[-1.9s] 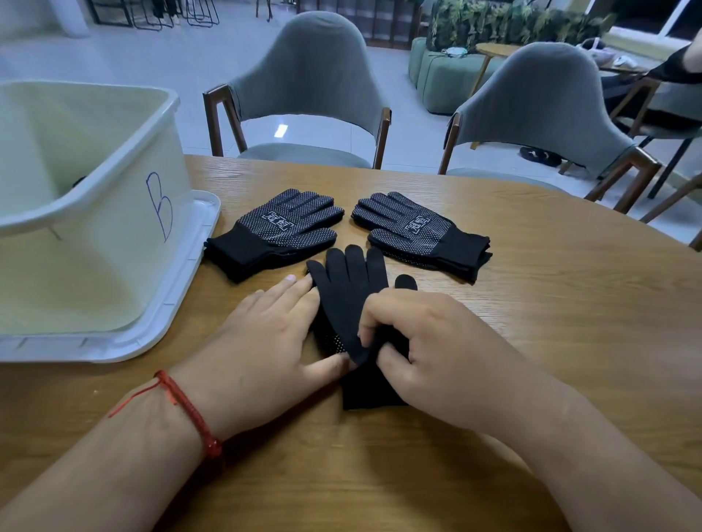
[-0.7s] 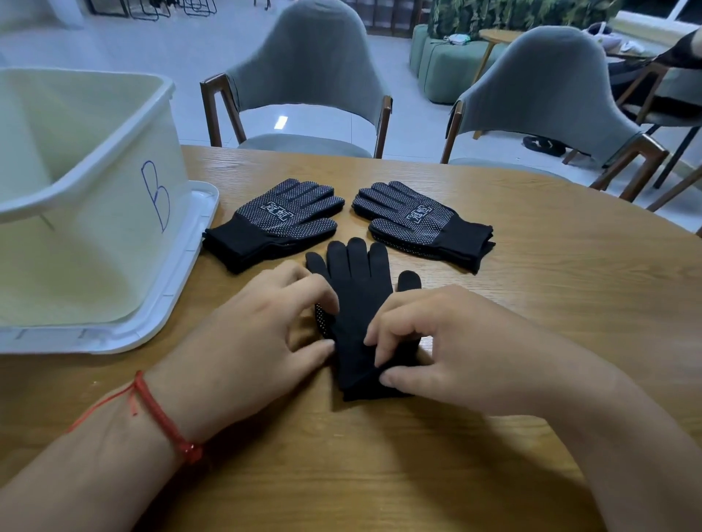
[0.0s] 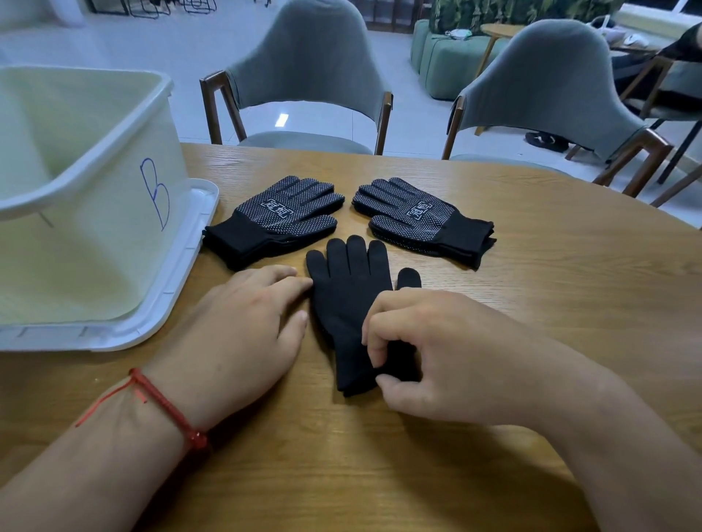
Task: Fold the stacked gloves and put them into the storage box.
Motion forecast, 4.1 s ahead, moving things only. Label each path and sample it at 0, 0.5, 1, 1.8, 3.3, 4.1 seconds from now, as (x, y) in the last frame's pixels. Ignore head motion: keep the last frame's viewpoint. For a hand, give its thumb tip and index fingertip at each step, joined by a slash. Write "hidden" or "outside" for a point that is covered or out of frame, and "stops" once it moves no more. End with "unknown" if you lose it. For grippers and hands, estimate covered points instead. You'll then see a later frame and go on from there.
stacked pair of black gloves: (355, 316) (365, 311) (360, 326) (359, 338) (357, 301) (345, 277)
left hand: (308, 309)/(313, 278) (337, 351)/(362, 323) (339, 319)/(367, 314) (342, 327)/(361, 302) (330, 271)/(332, 265) (318, 278)/(332, 244)
right hand: (376, 383)/(381, 374) (378, 337)/(384, 328) (378, 358)/(354, 301) (374, 354)/(351, 316) (382, 294)/(382, 284) (411, 277)/(382, 246)

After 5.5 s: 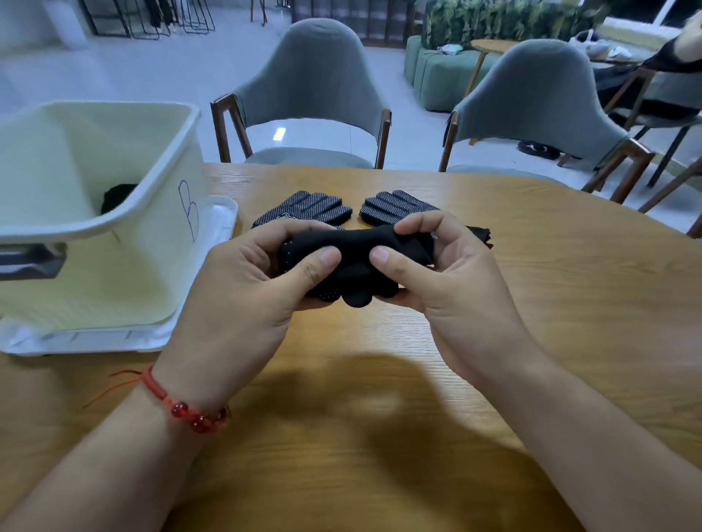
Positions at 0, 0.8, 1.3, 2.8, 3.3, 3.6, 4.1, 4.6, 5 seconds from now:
stacked pair of black gloves: (355, 261) (37, 137) outside (106, 203) stops
black dotted glove: (408, 211) (408, 211) (408, 211) (408, 211) (408, 211) (408, 211) (408, 211) (408, 211) (423, 218)
left hand: (329, 256)/(334, 235) outside outside outside (160, 183)/(174, 139) (253, 208)/(267, 192) (272, 264)/(282, 248) (260, 264)/(283, 252) (261, 266)/(284, 251)
right hand: (378, 258)/(400, 234) (81, 140)/(73, 91) outside (107, 173)/(83, 172) (234, 185)/(245, 162) (364, 226)/(364, 214) (447, 263)/(433, 248) (442, 271)/(427, 255) (440, 262)/(430, 235)

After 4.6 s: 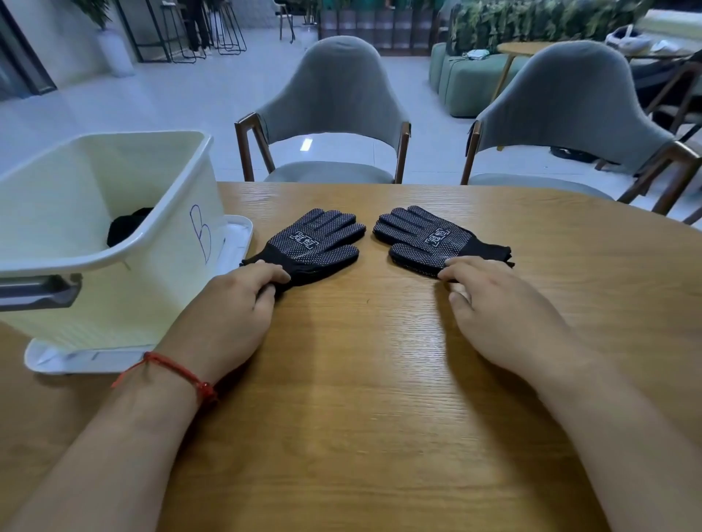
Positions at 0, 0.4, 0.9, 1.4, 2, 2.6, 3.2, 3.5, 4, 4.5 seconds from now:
black dotted glove: (304, 246) (303, 246) (303, 246) (303, 247) (339, 293) (365, 324) (392, 375) stops
black dotted glove: (437, 241) (436, 241) (435, 241) (436, 243) (435, 252) (425, 266) (412, 234) (362, 201) (390, 295) (386, 299)
left hand: (269, 287)/(292, 274) (270, 289)/(294, 273) (267, 289)/(292, 274) (274, 293)/(290, 265) (350, 340)/(366, 335) (379, 373)/(379, 339) (373, 370)/(374, 336) (370, 371)/(378, 324) (364, 368)/(362, 327) (373, 377)/(368, 319)
right hand: (456, 293)/(442, 276) (454, 284)/(444, 255) (444, 293)/(437, 260) (444, 294)/(441, 255) (464, 276)/(454, 267) (450, 252)/(442, 229) (455, 234)/(427, 205) (409, 228)/(393, 166) (419, 338)/(412, 296) (405, 322)/(390, 317)

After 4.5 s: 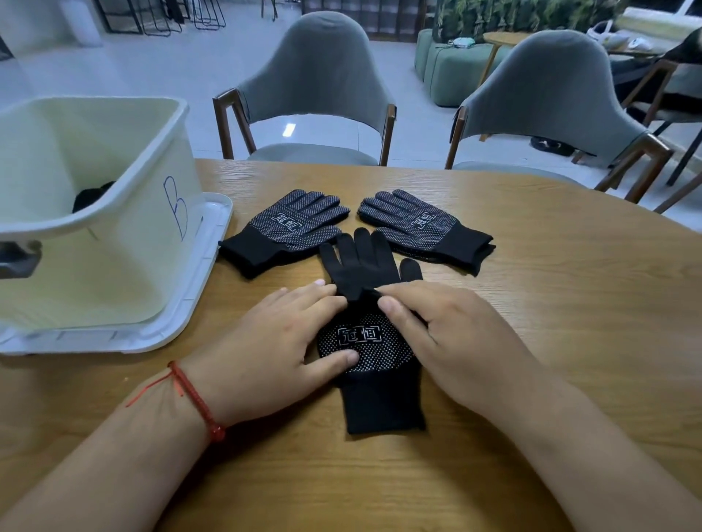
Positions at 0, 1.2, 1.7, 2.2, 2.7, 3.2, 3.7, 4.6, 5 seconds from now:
black dotted glove: (373, 347) (369, 360) (368, 366) (367, 360) (368, 351) (365, 352) (368, 332) (366, 337) (360, 339)
black dotted glove: (370, 279) (361, 310) (362, 319) (364, 330) (366, 341) (365, 344) (368, 328) (366, 335) (360, 337)
left hand: (356, 352)/(352, 297) (349, 350)/(347, 285) (346, 349)/(349, 285) (304, 311)/(313, 273) (317, 365)/(343, 365) (356, 396)/(364, 365) (355, 351)/(355, 349) (345, 332)/(364, 308) (342, 335)/(339, 315)
right hand: (389, 298)/(373, 294) (388, 350)/(361, 340) (384, 363)/(374, 362) (379, 393)/(353, 361) (381, 432)/(382, 400) (378, 395)/(387, 385) (385, 359)/(379, 348) (387, 336)/(407, 332) (389, 333)/(355, 328)

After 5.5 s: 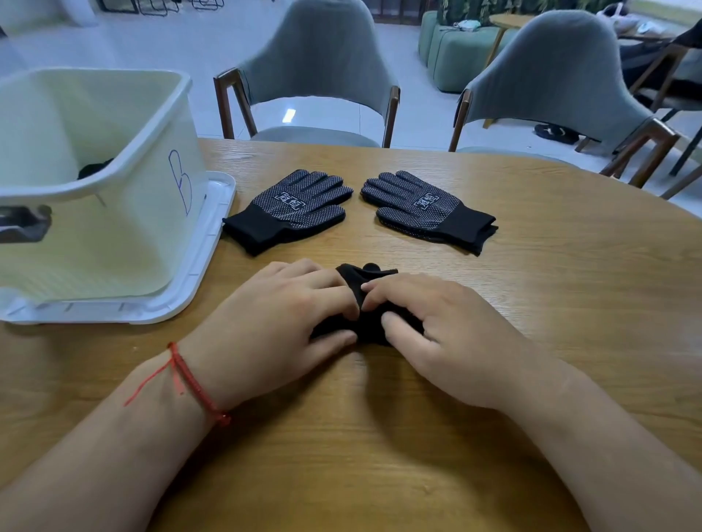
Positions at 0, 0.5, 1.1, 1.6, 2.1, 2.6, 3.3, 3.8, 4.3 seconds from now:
black dotted glove: (369, 309) (370, 298) (377, 295) (367, 276) (363, 285) (366, 285) (284, 225) outside outside
black dotted glove: (369, 307) (370, 295) (377, 295) (367, 276) (363, 285) (366, 285) (285, 226) outside outside
left hand: (360, 337)/(354, 320) (358, 310)/(361, 293) (359, 289)/(372, 264) (339, 268)/(359, 240) (309, 280)/(331, 282) (351, 262)/(343, 244) (254, 213)/(280, 189) outside outside
right hand: (386, 315)/(367, 309) (382, 302)/(380, 300) (408, 285)/(397, 257) (419, 268)/(416, 248) (441, 271)/(404, 267) (390, 278)/(418, 261) (328, 221)/(317, 181) outside outside

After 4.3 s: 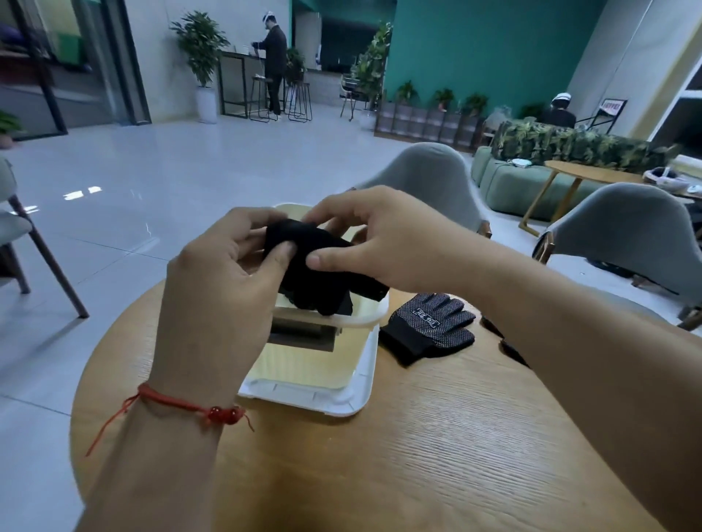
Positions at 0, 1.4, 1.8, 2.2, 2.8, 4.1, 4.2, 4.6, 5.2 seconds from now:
black dotted glove: (316, 269) (311, 293) stops
black dotted glove: (316, 269) (311, 293) stops
black dotted glove: (426, 327) (426, 327) (426, 327) (426, 327) (426, 327) (474, 361) (494, 387) (501, 402) (513, 443)
black dotted glove: (612, 376) (612, 376) (612, 376) (612, 376) (612, 376) (606, 364) (603, 363) (602, 363) (614, 373)
left hand: (287, 241)/(283, 212) (291, 276)/(301, 240) (398, 287)/(408, 247) (469, 322)/(488, 296) (431, 363)/(435, 348) (514, 404)/(512, 393) (543, 439)/(539, 425) (518, 431)/(514, 419) (522, 440)/(512, 410)
right hand: (314, 255)/(300, 232) (312, 265)/(323, 261) (414, 273)/(414, 257) (520, 318)/(517, 305) (573, 391)/(557, 375) (577, 381)/(563, 349) (579, 387)/(559, 351) (570, 386)/(556, 352) (582, 380)/(578, 378)

